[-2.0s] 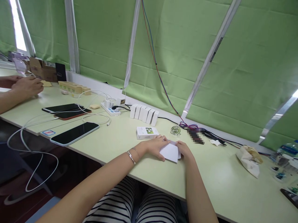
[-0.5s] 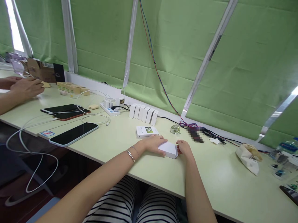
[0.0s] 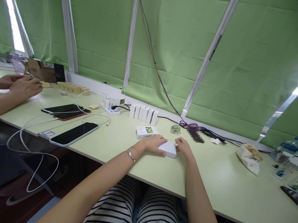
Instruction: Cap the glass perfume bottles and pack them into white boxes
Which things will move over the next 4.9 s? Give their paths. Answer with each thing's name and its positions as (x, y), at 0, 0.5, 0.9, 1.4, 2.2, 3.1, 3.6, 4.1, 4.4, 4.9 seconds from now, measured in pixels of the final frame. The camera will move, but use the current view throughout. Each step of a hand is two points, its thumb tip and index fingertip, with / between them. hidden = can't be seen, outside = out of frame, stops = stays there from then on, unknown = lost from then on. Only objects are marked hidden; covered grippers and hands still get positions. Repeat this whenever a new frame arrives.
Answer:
plain white cardboard insert: (169, 149) (166, 147) (164, 147) (181, 130) (178, 129) (174, 128) (174, 128) (172, 130) stops
white printed perfume box: (147, 131) (147, 131) (149, 132) (158, 135) (162, 141) (162, 144) (161, 147) stops
left hand: (166, 156)/(168, 142) (166, 156)/(168, 143) (156, 140)/(151, 125) (164, 133)/(161, 125) (164, 130)/(165, 122) unknown
right hand: (174, 139)/(174, 139) (167, 157)/(168, 141) (168, 158)/(168, 142) (180, 137)/(181, 126) (174, 140)/(174, 128) (167, 136)/(176, 126) (167, 136)/(174, 128) (168, 137)/(171, 129) (166, 138)/(172, 129) (170, 138)/(182, 123)

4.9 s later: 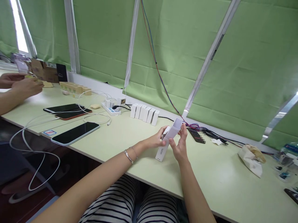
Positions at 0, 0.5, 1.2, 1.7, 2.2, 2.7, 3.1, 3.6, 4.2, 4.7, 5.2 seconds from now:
plain white cardboard insert: (173, 131) (169, 134) (166, 138) hidden hidden hidden hidden hidden hidden hidden hidden
white printed perfume box: (162, 148) (162, 149) (162, 149) (162, 148) (162, 149) (162, 150) (159, 146) (151, 138) (142, 131) stops
round glass perfume bottle: (176, 129) (176, 129) (176, 129) (176, 129) (176, 129) (176, 129) (176, 129) (176, 129) (176, 129) (174, 131) (166, 130)
left hand: (166, 143)/(171, 126) (165, 143)/(171, 127) (165, 143)/(169, 126) (164, 140)/(170, 127) (163, 141)/(170, 126) (163, 141)/(171, 128) (160, 134)/(167, 127) (154, 129)/(147, 123) (165, 139)/(169, 137) (166, 147)/(169, 147) (170, 135)/(169, 125)
right hand: (170, 138)/(183, 123) (170, 139)/(175, 126) (169, 138)/(168, 136) (170, 137)/(164, 136) (174, 135)/(167, 135) (171, 137)/(166, 140) (171, 136)/(168, 142) (158, 146)/(156, 140) (179, 128)/(182, 126) (177, 129)/(179, 127) (168, 130)/(169, 129)

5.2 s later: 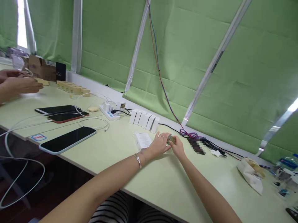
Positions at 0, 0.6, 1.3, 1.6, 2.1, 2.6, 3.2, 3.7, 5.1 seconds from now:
round glass perfume bottle: (170, 139) (165, 148) (167, 148) (168, 149) stops
left hand: (172, 144)/(171, 133) (168, 150)/(168, 145) (170, 150)/(169, 145) (169, 152)/(169, 144) (168, 152)/(168, 145) (168, 152)/(167, 148) stops
right hand: (169, 139)/(171, 137) (172, 142)/(172, 139) (176, 144)/(178, 141) (180, 144)/(181, 142) (177, 146)/(179, 144) (171, 140)/(171, 140) (170, 142)/(167, 140) (169, 143)/(168, 141) (169, 143)/(168, 143)

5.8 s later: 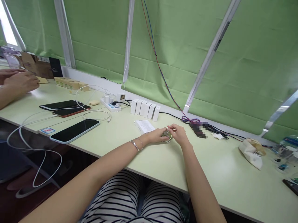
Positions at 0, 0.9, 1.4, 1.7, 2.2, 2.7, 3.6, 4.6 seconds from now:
white printed perfume box: (146, 127) (146, 127) (146, 127) (146, 127) (146, 127) (146, 127) (146, 127) (153, 136)
small silver bottle cap: hidden hidden hidden hidden hidden (175, 124) (168, 129) (170, 129)
left hand: (168, 139)/(168, 134) (168, 140)/(169, 134) (169, 139)/(169, 134) (169, 139)/(168, 134) (168, 140)/(170, 125) (168, 139)/(170, 129) (166, 132)/(167, 126) (156, 128)/(156, 121)
right hand: (168, 129)/(167, 129) (169, 129)/(167, 128) (170, 129)/(167, 129) (180, 127)/(179, 121) (179, 132)/(180, 130) (174, 127)/(176, 123) (169, 136)/(168, 127) (167, 137)/(169, 125)

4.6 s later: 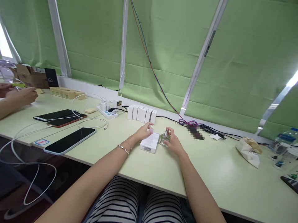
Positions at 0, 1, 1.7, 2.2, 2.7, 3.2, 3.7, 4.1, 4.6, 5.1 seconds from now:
white printed perfume box: (150, 142) (152, 147) (159, 139) (158, 140) (159, 142) (159, 142) (160, 142) (161, 140) stops
round glass perfume bottle: (163, 139) (171, 131) (176, 123) (168, 127) (165, 129) hidden hidden hidden hidden hidden
small silver bottle cap: (168, 133) (178, 127) (190, 121) (176, 122) (170, 126) hidden hidden hidden hidden hidden
left hand: (153, 133)/(154, 126) (154, 132)/(156, 133) (163, 136)/(163, 132) (163, 136)/(164, 134) (162, 134)/(161, 134) (160, 133)/(161, 135) (160, 133)/(162, 134) (162, 133)/(161, 133) (161, 132)/(159, 129) (160, 128)/(160, 128)
right hand: (165, 141)/(166, 129) (171, 133)/(178, 123) (175, 125)/(194, 119) (169, 129)/(179, 120) (167, 130)/(169, 124) (165, 133)/(166, 131) (165, 133)/(163, 136) (175, 129)/(173, 131) stops

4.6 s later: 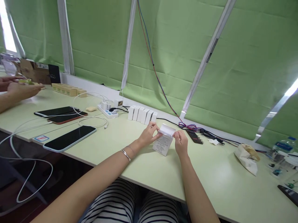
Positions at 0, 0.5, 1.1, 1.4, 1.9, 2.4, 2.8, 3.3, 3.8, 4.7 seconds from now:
left hand: (161, 134)/(159, 131) (160, 130)/(161, 130) (163, 135)/(159, 126) (163, 135)/(159, 127) (164, 135)/(164, 134) (160, 128)/(161, 134) (161, 130)/(159, 133) stops
right hand: (177, 132)/(173, 136) (176, 132)/(173, 135) (172, 133)/(173, 132) (172, 132)/(177, 126) (174, 132)/(173, 131) (171, 135)/(171, 136) stops

